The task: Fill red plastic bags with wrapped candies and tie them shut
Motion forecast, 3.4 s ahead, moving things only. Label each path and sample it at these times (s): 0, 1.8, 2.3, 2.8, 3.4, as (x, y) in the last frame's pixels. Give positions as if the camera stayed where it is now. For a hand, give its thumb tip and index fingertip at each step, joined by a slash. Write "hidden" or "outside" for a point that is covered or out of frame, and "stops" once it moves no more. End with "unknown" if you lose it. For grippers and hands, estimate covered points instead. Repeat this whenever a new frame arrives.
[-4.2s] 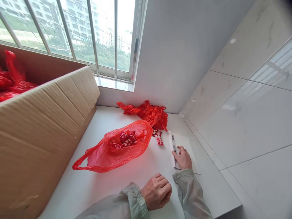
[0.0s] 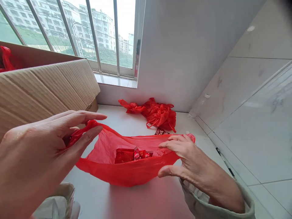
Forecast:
red plastic bag of candies: (130, 158) (135, 154) (141, 155) (145, 156) (140, 172)
right hand: (161, 163)/(164, 154) (179, 135)/(177, 137) (177, 134)/(179, 136) (178, 133)/(182, 137) (193, 197)/(197, 200)

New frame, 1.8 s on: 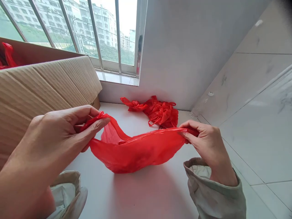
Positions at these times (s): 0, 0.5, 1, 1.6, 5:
red plastic bag of candies: (137, 151) (143, 152) (148, 154) (144, 170) (146, 164)
right hand: (182, 133)/(180, 135) (181, 132)/(182, 134) (181, 131)/(185, 135) (196, 195)/(201, 198) unknown

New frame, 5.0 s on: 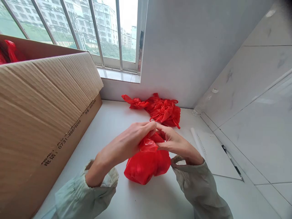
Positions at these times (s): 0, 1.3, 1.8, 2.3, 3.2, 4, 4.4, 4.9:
red plastic bag of candies: (146, 161) (145, 147) (142, 141) (140, 148) (138, 148) (137, 144) (134, 142) (136, 140)
left hand: (144, 137)/(146, 140) (144, 126)/(135, 133) (127, 136)/(122, 139) (125, 139)/(119, 141) (123, 140)/(119, 140) (120, 136)/(113, 138) (116, 134)/(111, 138) (118, 133)/(112, 139)

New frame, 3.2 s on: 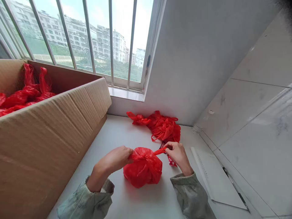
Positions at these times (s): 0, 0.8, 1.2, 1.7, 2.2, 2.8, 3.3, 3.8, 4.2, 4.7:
red plastic bag of candies: (143, 167) (142, 164) (139, 162) (142, 160) (143, 159) (141, 164) (123, 129) (119, 120) stops
red plastic bag of candies: (139, 120) (139, 120) (139, 120) (139, 120) (139, 120) (139, 120) (140, 126) (142, 134) (143, 142) (141, 156)
left hand: (131, 158)/(127, 159) (128, 154)/(122, 157) (124, 152)/(120, 156) (126, 152)/(121, 157) (129, 149)/(121, 152) (125, 148)/(122, 152) (126, 161)/(123, 163) (122, 166)/(127, 162) (126, 151)/(125, 152) (138, 157)/(139, 152)
right hand: (167, 149)/(164, 150) (167, 146)/(167, 150) (166, 146)/(164, 150) (170, 144)/(168, 147) (168, 142)/(167, 144) (148, 163)/(144, 153) (128, 119)/(123, 118) (129, 119)/(130, 112) (141, 137)/(143, 137) (145, 145)/(144, 140)

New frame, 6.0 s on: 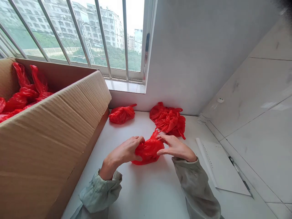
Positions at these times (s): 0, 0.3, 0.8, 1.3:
left hand: (139, 157)/(141, 150) (142, 143)/(140, 148) (143, 152)/(144, 147) (125, 140)/(130, 140)
right hand: (157, 154)/(155, 143) (154, 140)/(154, 143) (164, 143)/(161, 139) (171, 137)/(169, 133)

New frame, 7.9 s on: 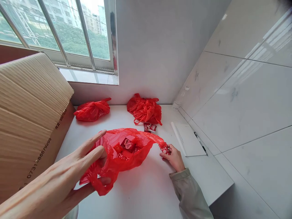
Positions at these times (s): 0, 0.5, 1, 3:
red candy packet with white dots: (167, 150) (163, 166) (129, 158) (136, 139)
right hand: (160, 153)/(163, 150) (158, 171)/(159, 165) (126, 158)/(126, 152) (130, 140)/(133, 138)

